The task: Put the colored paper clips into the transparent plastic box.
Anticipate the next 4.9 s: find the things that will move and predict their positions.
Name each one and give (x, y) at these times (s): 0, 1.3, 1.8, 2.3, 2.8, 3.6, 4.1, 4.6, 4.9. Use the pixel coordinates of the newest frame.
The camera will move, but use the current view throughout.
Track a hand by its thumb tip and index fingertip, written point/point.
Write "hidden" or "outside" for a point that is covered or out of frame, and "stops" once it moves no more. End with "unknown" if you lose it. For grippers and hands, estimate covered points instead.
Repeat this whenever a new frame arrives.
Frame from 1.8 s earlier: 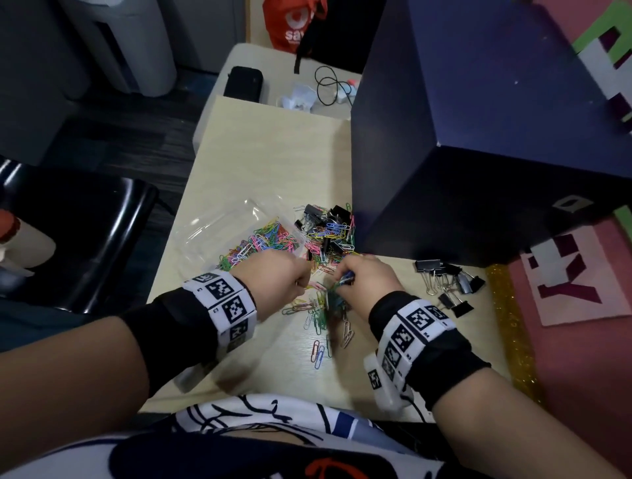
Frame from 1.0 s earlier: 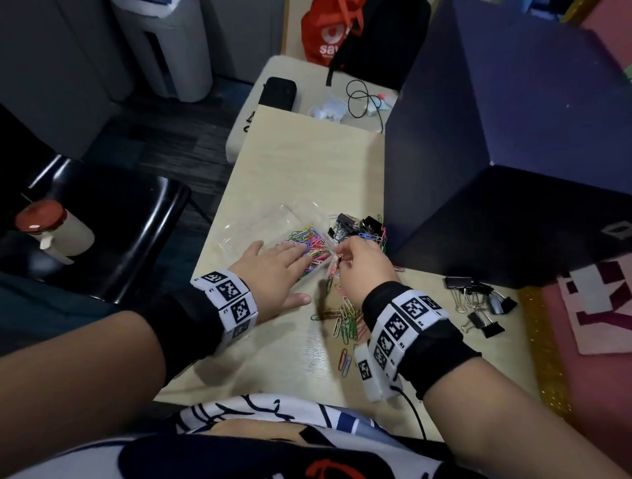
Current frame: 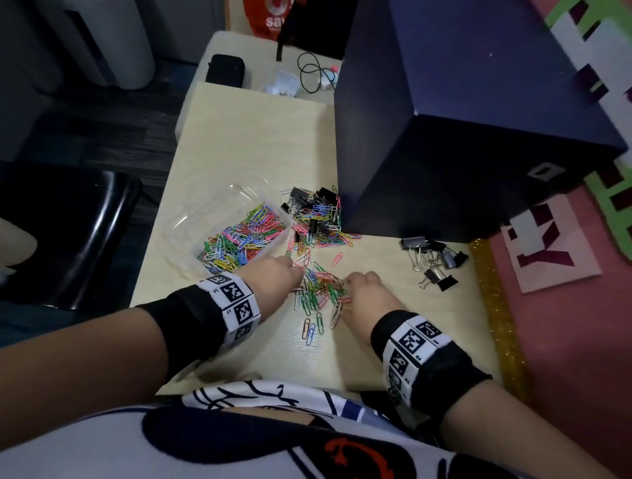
bunch of colored paper clips: (318, 289) (298, 229) hidden hidden hidden hidden hidden hidden hidden
left hand: (277, 289)/(290, 280) (277, 242)/(276, 230) (272, 272)/(278, 254) (299, 307)/(311, 290) (308, 269)/(323, 236) (304, 254)/(310, 246) (317, 249)/(318, 241) (313, 251)/(318, 245) (353, 252)/(359, 237)
right hand: (350, 307)/(349, 281) (303, 229)/(300, 224) (298, 271)/(294, 265) (334, 255)/(328, 233) (339, 279)/(335, 264) (353, 257)/(348, 256) (382, 254)/(376, 253) (363, 274)/(348, 268) (393, 255)/(389, 257)

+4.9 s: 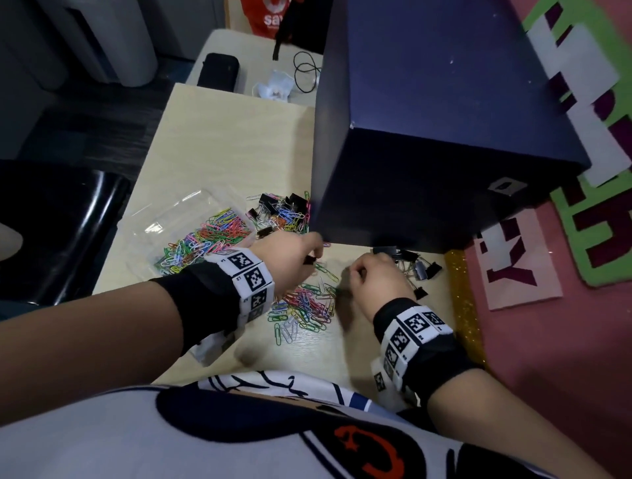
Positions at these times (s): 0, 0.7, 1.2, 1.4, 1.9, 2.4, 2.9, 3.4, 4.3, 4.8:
bunch of colored paper clips: (304, 307) (304, 307) (304, 307) (304, 307) (304, 307) (304, 307) (304, 307) (284, 290) (218, 212) hidden
black binder clip: hidden hidden (265, 304) (265, 304) (272, 295) (359, 259) stops
left hand: (312, 262)/(320, 247) (249, 279)/(264, 268) (260, 260)/(272, 247) (255, 260)/(267, 252) (239, 270)/(252, 256) (221, 242)/(228, 229) (260, 291)/(275, 266) (260, 294)/(269, 276) (198, 224)/(199, 208) (195, 250)/(203, 248)
right hand: (356, 266)/(354, 267) (319, 277)/(315, 267) (304, 277)/(293, 270) (295, 274)/(287, 269) (267, 299)/(269, 280) (355, 257)/(361, 248) (307, 291)/(310, 268) (295, 302)/(289, 281) (210, 216)/(219, 200) (281, 252)/(277, 221)

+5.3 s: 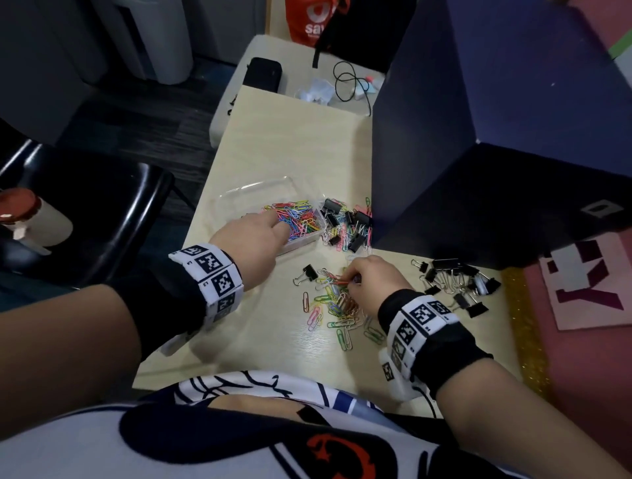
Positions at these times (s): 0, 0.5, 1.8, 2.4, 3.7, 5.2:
bunch of colored paper clips: (338, 306) (338, 306) (338, 306) (336, 298) (260, 232) hidden
left hand: (267, 246)/(279, 237) (290, 281)/(309, 269) (326, 296)/(323, 269) (326, 294)/(325, 290) (245, 237)/(249, 227) (236, 230)/(249, 222)
right hand: (353, 280)/(344, 275) (362, 284)/(349, 282) (385, 313)/(395, 285) (366, 300)/(352, 287) (259, 254)/(257, 249) (264, 258)/(271, 222)

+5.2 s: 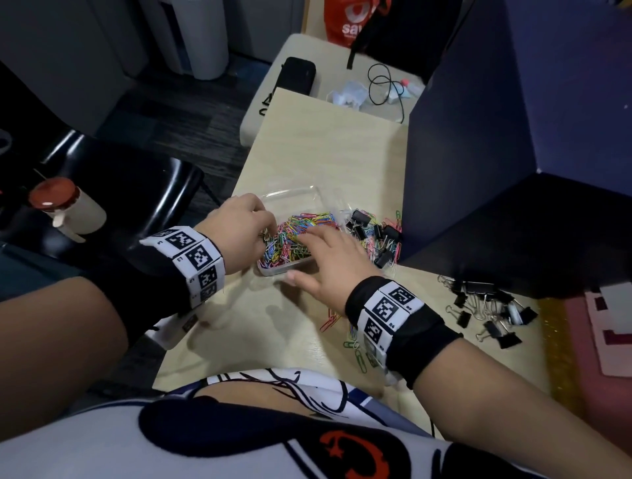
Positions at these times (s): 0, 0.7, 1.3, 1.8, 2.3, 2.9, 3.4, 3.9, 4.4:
bunch of black binder clips: hidden hidden (393, 236) (393, 236) (372, 238) (395, 282) (483, 298) (482, 304) hidden
left hand: (263, 238)/(276, 231) (300, 250)/(304, 253) (349, 271)/(370, 254) (346, 277)/(355, 277) (313, 282)/(328, 276) (346, 279)/(343, 280) (438, 299)/(454, 273) (364, 319)/(371, 299) (310, 254)/(319, 238)
right hand: (289, 269)/(298, 232) (380, 286)/(385, 273) (452, 298)/(458, 289) (397, 287)/(390, 268) (379, 258)/(375, 242) (385, 282)/(391, 260) (486, 301)/(504, 285) (416, 300)/(402, 277) (375, 297)/(362, 287)

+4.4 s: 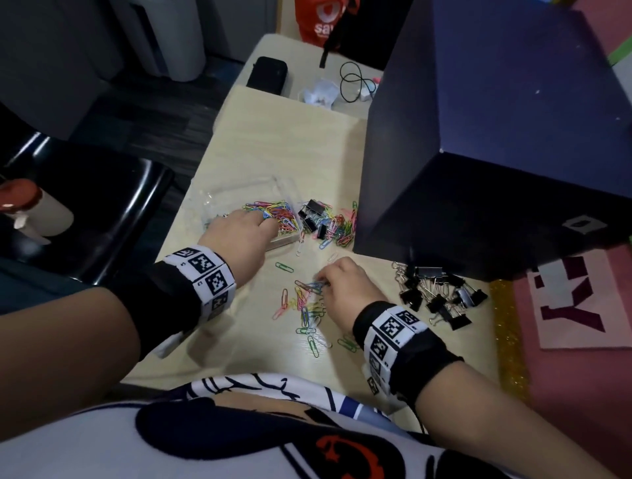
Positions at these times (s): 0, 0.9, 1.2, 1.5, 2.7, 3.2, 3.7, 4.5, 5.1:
transparent plastic box: (252, 210) (252, 210) (252, 210) (252, 210) (252, 210) (252, 210) (252, 210) (231, 195) (235, 200)
bunch of black binder clips: (313, 214) (313, 214) (313, 214) (313, 214) (313, 214) (313, 214) (313, 214) (313, 214) (306, 240)
left hand: (260, 244)/(270, 228) (265, 239)/(278, 228) (280, 281)/(304, 269) (271, 287)/(297, 273) (326, 292)/(337, 271) (297, 261)/(306, 247) (252, 233)/(263, 225) (232, 222)/(243, 218) (231, 227)/(244, 222)
right hand: (326, 284)/(315, 275) (334, 286)/(330, 269) (314, 263)/(316, 251) (315, 270)/(322, 266) (392, 281)/(382, 264) (342, 297)/(321, 284) (334, 259)/(324, 243) (320, 269)/(326, 253) (306, 243)/(303, 232)

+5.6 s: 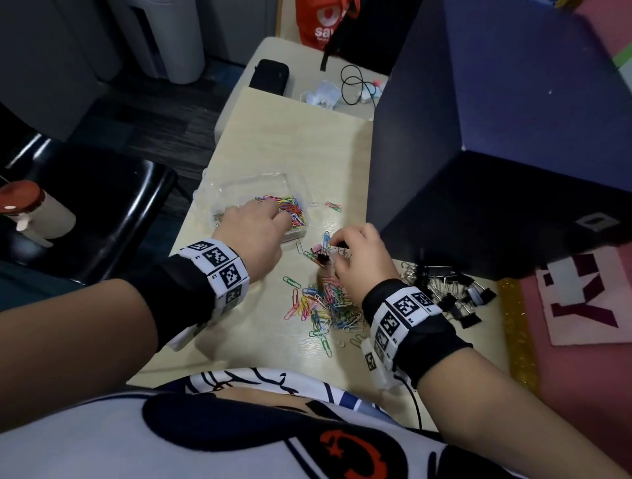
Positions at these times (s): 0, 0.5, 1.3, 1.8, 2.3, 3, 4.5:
bunch of colored paper clips: (324, 306) (324, 306) (324, 306) (324, 306) (324, 306) (324, 306) (311, 315)
bunch of black binder clips: (339, 245) (421, 272) (436, 277) hidden hidden hidden hidden
left hand: (277, 238)/(282, 223) (308, 263)/(322, 255) (304, 260)/(313, 254) (386, 276)/(398, 256) (316, 264)/(326, 255) (308, 273)/(307, 264) (270, 257)/(270, 252)
right hand: (335, 252)/(330, 244) (419, 275)/(416, 260) (351, 282)/(337, 271) (401, 276)/(405, 267) (387, 282)/(380, 276) (342, 265)/(341, 238) (295, 280)/(289, 259)

